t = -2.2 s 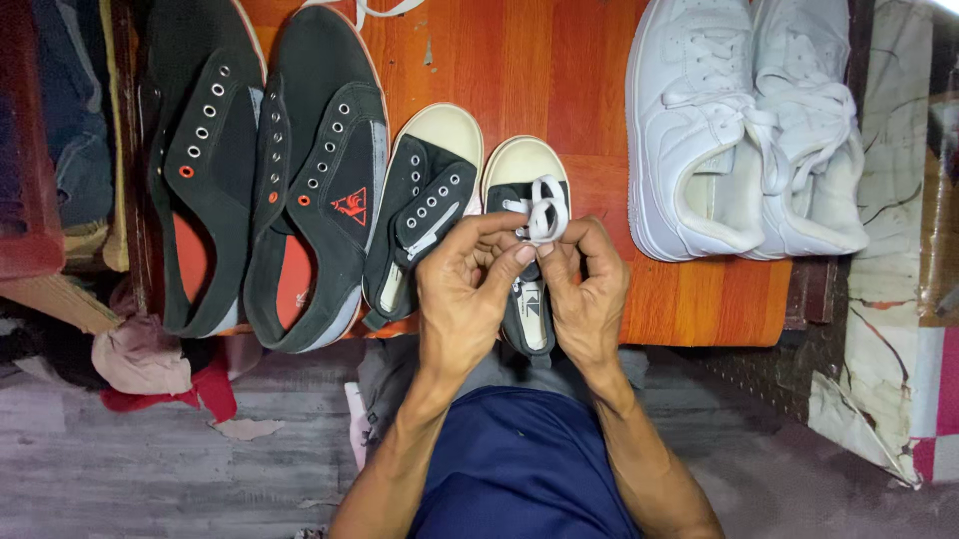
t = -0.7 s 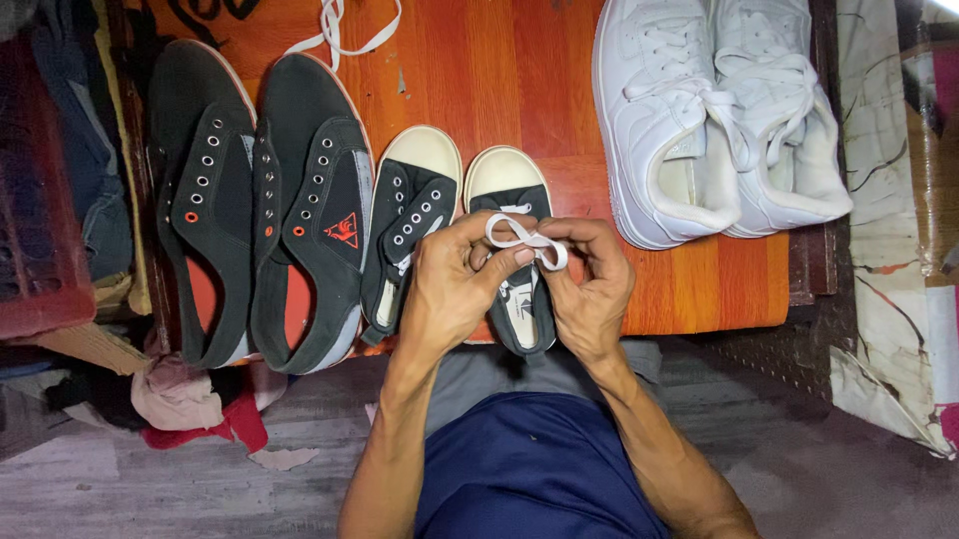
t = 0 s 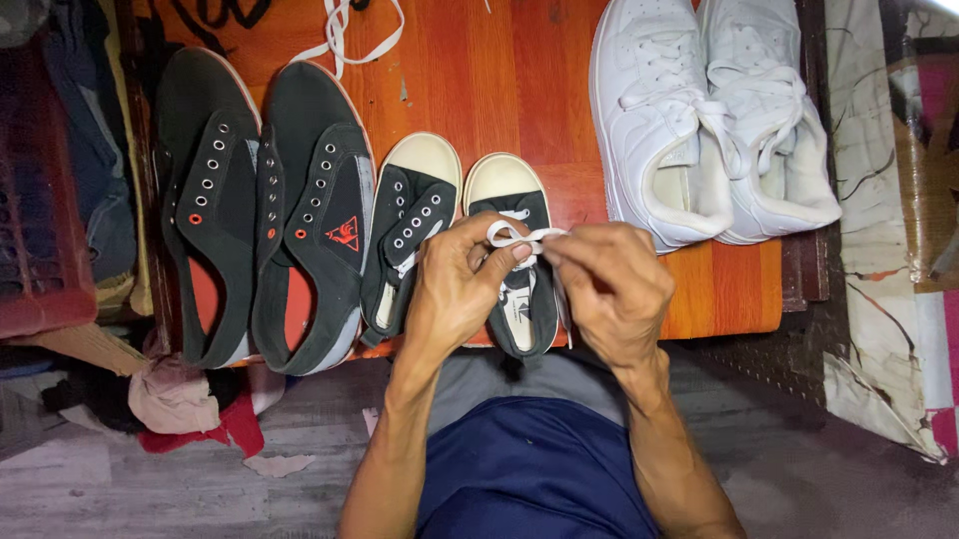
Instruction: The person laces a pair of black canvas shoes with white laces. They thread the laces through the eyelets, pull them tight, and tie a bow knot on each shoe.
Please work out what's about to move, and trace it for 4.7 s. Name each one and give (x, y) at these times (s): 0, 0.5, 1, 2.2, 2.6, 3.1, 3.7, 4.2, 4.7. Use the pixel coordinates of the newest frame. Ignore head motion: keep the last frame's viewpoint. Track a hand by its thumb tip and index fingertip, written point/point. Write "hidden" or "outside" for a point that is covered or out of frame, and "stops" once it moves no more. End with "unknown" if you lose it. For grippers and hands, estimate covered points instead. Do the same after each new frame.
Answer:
small black canvas shoe: (512, 255) (512, 255) (512, 255) (512, 255) (512, 255) (512, 255) (512, 255) (512, 255) (522, 232)
white shoelace: (521, 240) (514, 245) (510, 239) (510, 235) (517, 236) (531, 244) (529, 244) (532, 247) (535, 125)
left hand: (529, 248)/(530, 241) (527, 249)/(531, 241) (523, 244)/(525, 235) (519, 238)/(519, 233) (523, 239)/(520, 230) (531, 245)/(528, 235) (528, 239)/(528, 237) (513, 222)/(507, 219) (552, 324)/(523, 247)
right hand: (558, 253)/(558, 236) (541, 243)/(537, 228) (528, 261)/(532, 241) (529, 261)/(540, 244) (537, 257)/(544, 249) (567, 255)/(565, 253) (567, 265)/(577, 263) (585, 299)/(597, 294) (556, 345)/(556, 293)

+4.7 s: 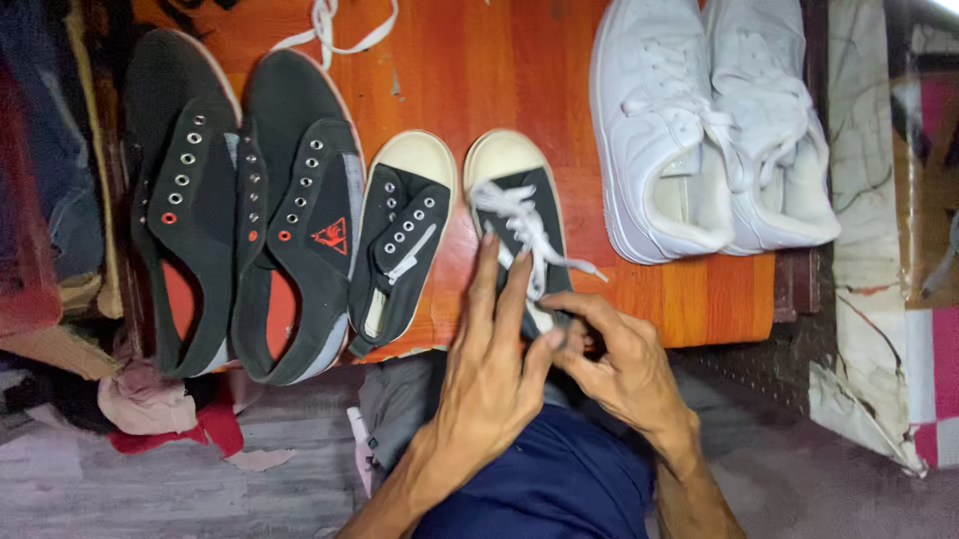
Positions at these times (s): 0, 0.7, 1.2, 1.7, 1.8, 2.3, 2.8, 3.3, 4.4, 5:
small black canvas shoe: (517, 232) (548, 148) stops
small black canvas shoe: (402, 240) (402, 240) (403, 233) (412, 222) (414, 221) (421, 226) (430, 245) (443, 259) (449, 312) (453, 311)
white shoelace: (333, 27) (333, 27) (333, 27) outside outside (372, 50) (438, 147) (451, 144) stops
left hand: (549, 329)/(521, 250) (509, 268)/(491, 217) (397, 310)/(367, 285) (365, 285)/(378, 262) (370, 281)/(382, 258) (423, 271)/(397, 279) (434, 287)/(418, 276) (419, 278)/(437, 255) (459, 311)/(435, 291) (432, 295)/(443, 276)
right hand: (550, 349)/(551, 296) (555, 261)/(576, 220) (403, 167)/(400, 148) outside outside (556, 232)/(556, 211) (622, 322)/(643, 313) (476, 274)/(484, 261) (495, 296)/(498, 287) (487, 290)/(487, 278)

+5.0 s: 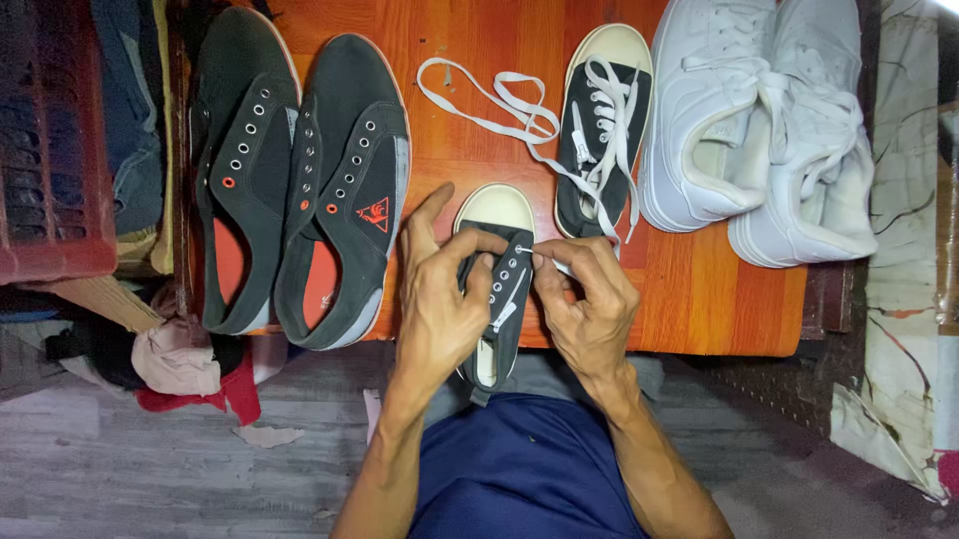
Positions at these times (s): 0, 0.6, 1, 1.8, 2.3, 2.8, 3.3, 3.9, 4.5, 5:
small black canvas shoe: (493, 289) (498, 287) (500, 292) (494, 293) (498, 293) (503, 287) (479, 288) (506, 299) (512, 294) (515, 299)
white shoelace: (524, 120) (523, 120) (514, 124) (508, 130) (523, 124) (534, 125) (539, 138) (514, 142) (523, 188) (541, 195)
left hand: (486, 259)/(499, 243) (514, 257)/(512, 244) (495, 238)/(493, 233) (466, 251)/(465, 244) (476, 234)/(476, 231) (436, 218)/(439, 214) (435, 239)/(431, 212) (496, 256)/(474, 236) (316, 237)/(298, 223) (489, 258)/(484, 245)
right hand: (540, 259)/(541, 247) (536, 257)/(538, 245) (522, 257)/(521, 238) (506, 259)/(511, 253) (509, 246)/(514, 239) (518, 252)/(517, 234) (578, 272)/(570, 256) (496, 316)/(524, 286) (509, 307)/(537, 296) (571, 284)/(583, 273)

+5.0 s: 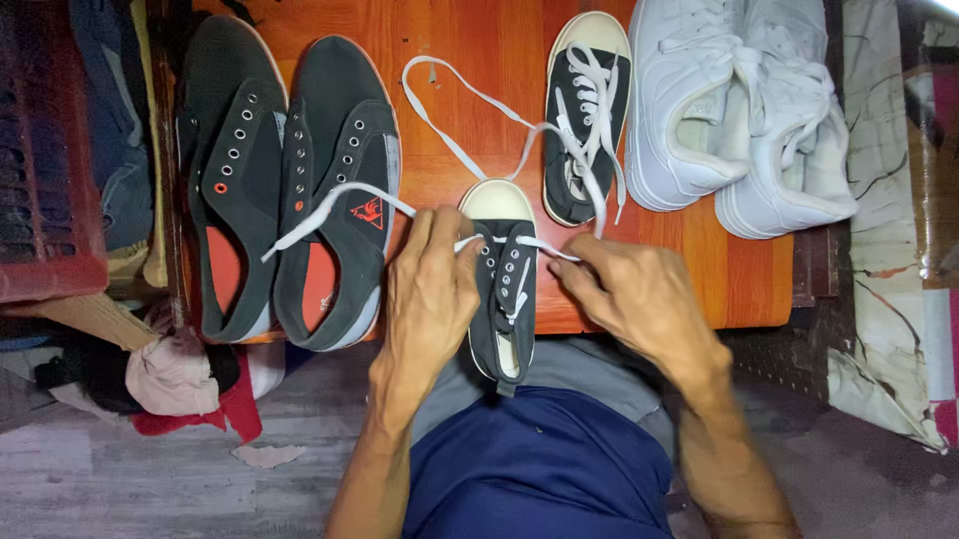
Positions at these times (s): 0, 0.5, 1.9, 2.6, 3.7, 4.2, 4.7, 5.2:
white shoelace: (517, 174) (580, 239) (575, 195) (565, 215) (558, 261) (473, 246) (480, 243) (523, 255)
left hand: (472, 243)/(466, 230) (468, 240)/(458, 234) (459, 238)/(453, 234) (431, 225)/(436, 235) (437, 233)/(445, 231) (189, 211)/(123, 187) (375, 263)/(375, 252) (456, 239)/(437, 225)
right hand: (555, 263)/(566, 253) (769, 239)/(779, 239) (522, 237)/(530, 234) (523, 235)/(532, 248) (483, 300)/(495, 256) (491, 297)/(499, 256) (505, 287)/(510, 251) (588, 246)/(587, 234)

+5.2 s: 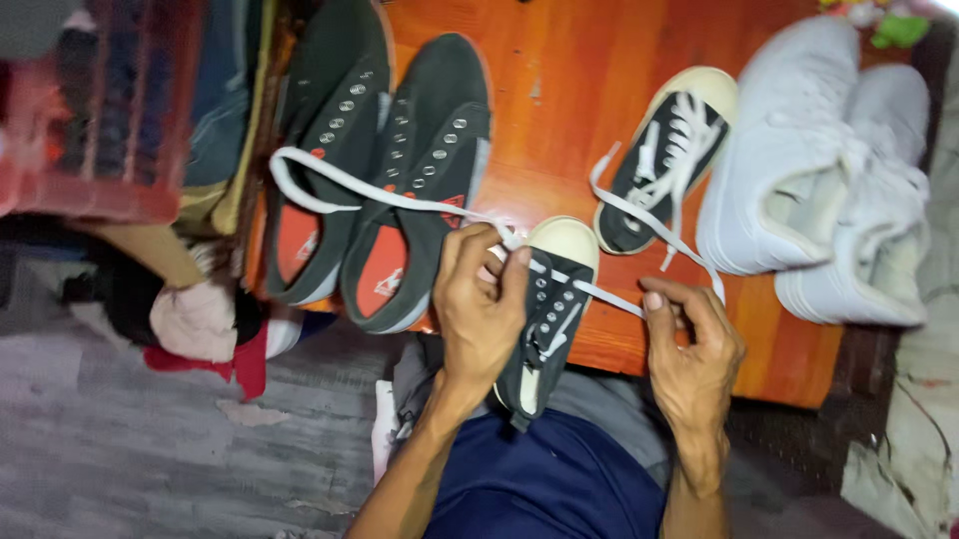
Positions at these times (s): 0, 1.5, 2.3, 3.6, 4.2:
white shoelace: (581, 286) (614, 292) (604, 131) (591, 217) (622, 211)
left hand: (524, 257)/(508, 239) (479, 197)/(494, 204) (593, 115)/(610, 110) (583, 164)/(582, 162) (502, 208)/(508, 206)
right hand: (650, 292)/(651, 280) (955, 344)/outside (678, 21)/(647, 33) (582, 178)/(581, 195) (628, 173)/(591, 185)

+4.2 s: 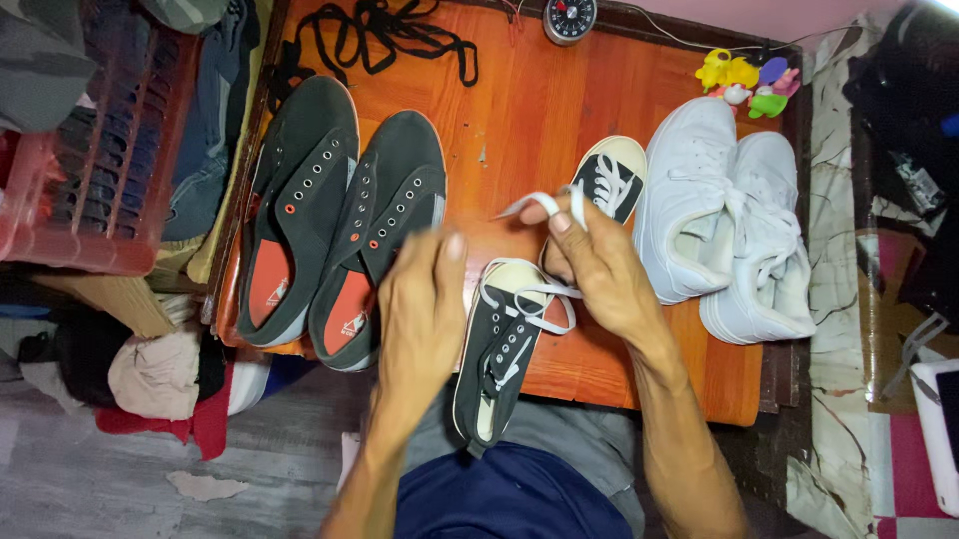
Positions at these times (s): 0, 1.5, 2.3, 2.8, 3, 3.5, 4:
small black canvas shoe: (499, 352) (499, 352) (499, 352) (519, 354) (536, 353) stops
white shoelace: (554, 247) (446, 219) (439, 211) (433, 216) (438, 215) (445, 226) (452, 233)
left hand: (451, 242)/(458, 244) (283, 47)/(301, 86) (298, 39)/(297, 60) (281, 36)/(279, 55) (292, 41)/(289, 62) (360, 55)/(363, 82) (428, 83)/(427, 120)
right hand: (554, 213)/(527, 226) (577, 250)/(568, 232) (540, 328)/(562, 315) (513, 348)/(557, 294) (535, 345)/(582, 306) (527, 335)/(535, 311) (515, 336)/(517, 316)

